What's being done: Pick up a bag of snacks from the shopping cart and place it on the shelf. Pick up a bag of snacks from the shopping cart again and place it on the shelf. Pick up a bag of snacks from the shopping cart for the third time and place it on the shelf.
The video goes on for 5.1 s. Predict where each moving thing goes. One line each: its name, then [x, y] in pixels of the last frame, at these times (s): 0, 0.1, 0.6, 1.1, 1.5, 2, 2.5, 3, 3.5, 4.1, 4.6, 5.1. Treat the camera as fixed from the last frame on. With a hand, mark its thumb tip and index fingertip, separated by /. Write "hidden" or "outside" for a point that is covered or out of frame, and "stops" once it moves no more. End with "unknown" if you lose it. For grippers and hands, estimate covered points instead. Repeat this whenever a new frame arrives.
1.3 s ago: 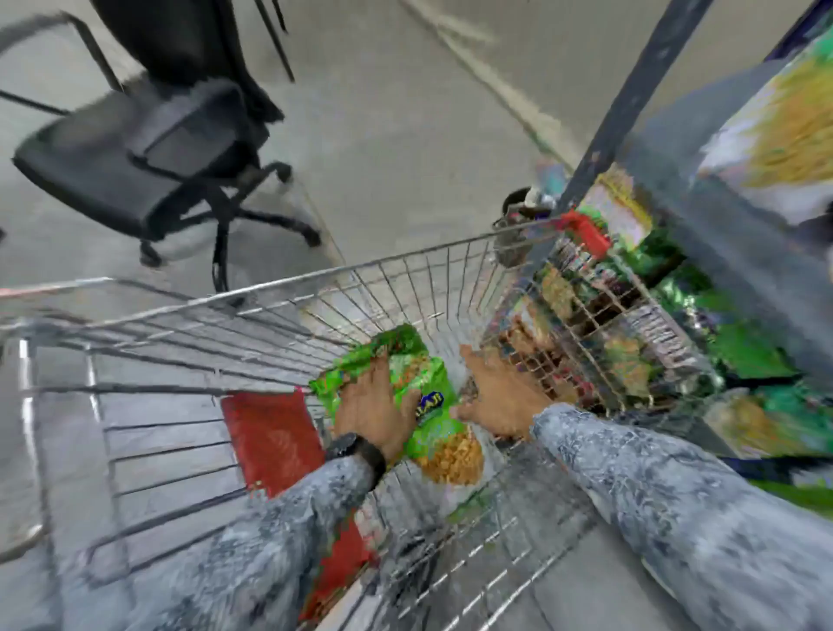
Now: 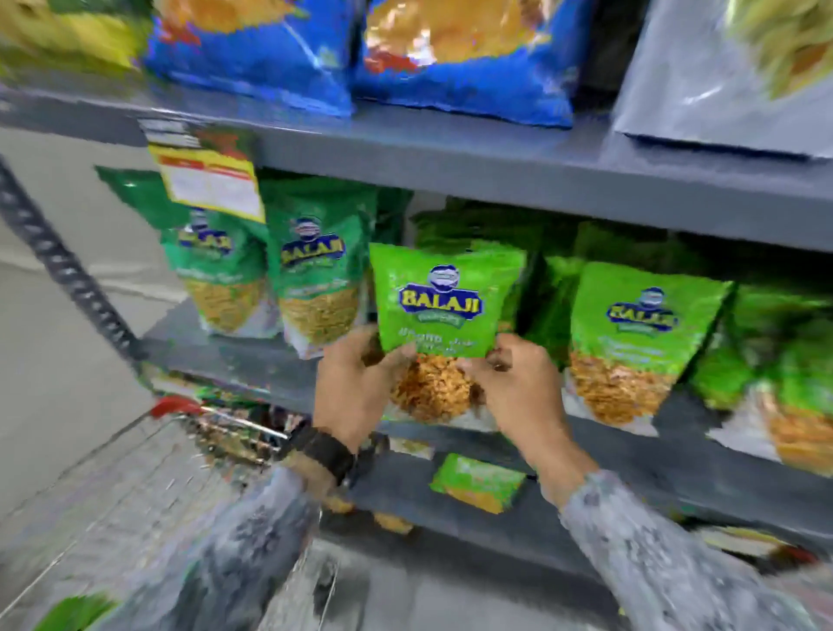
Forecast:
light green Balaji snack bag: [440, 332] [461, 330] [460, 343] [468, 340] stops
light green Balaji snack bag: [157, 622] [157, 622] [157, 622] [157, 622] outside [126, 619] [319, 375] [616, 374] [671, 389] stops
light green Balaji snack bag: outside outside outside outside outside outside outside outside outside outside outside [67, 576]
left hand: [412, 351]/[411, 342] [437, 342]/[430, 338] [408, 357]/[393, 340] [58, 583]/[55, 570] outside outside [304, 441]/[302, 400] [592, 401]/[574, 374] [504, 410]/[489, 370] outside outside [61, 622]/[56, 614]
right hand: [454, 360]/[468, 363] [468, 363]/[478, 355] [491, 370]/[504, 376] [112, 578]/[121, 547] [104, 630]/[126, 577] [91, 625]/[108, 607] [358, 436]/[357, 426] [637, 417]/[656, 424] [602, 407]/[603, 401] outside outside [117, 570]/[133, 560]

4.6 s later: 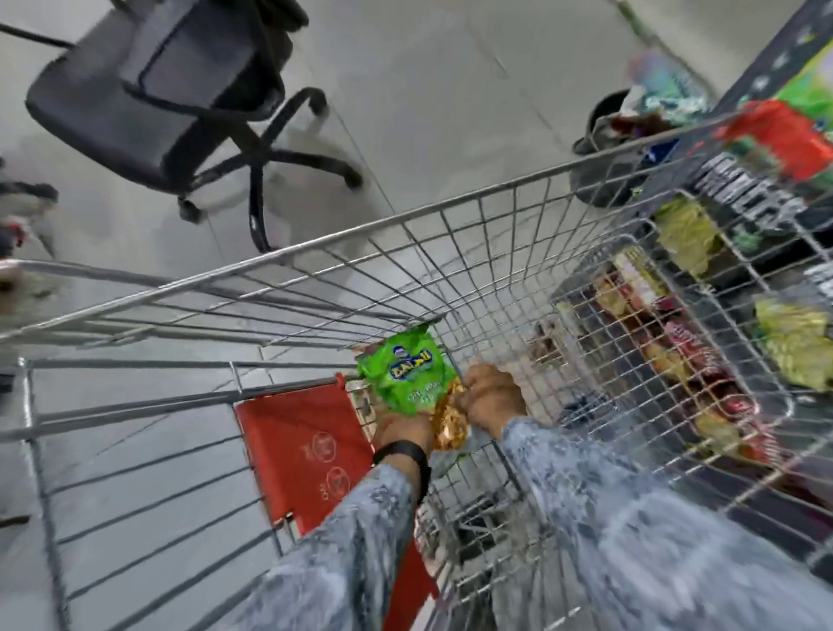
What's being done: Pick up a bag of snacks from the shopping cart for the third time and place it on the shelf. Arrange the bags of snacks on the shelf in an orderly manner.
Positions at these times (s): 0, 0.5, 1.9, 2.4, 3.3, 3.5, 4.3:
light green Balaji snack bag: [419, 388] [622, 334] hidden hidden hidden hidden hidden
left hand: [413, 413]/[399, 416] [601, 393]/[570, 361] unknown
right hand: [451, 398]/[462, 395] [702, 388]/[736, 396] unknown

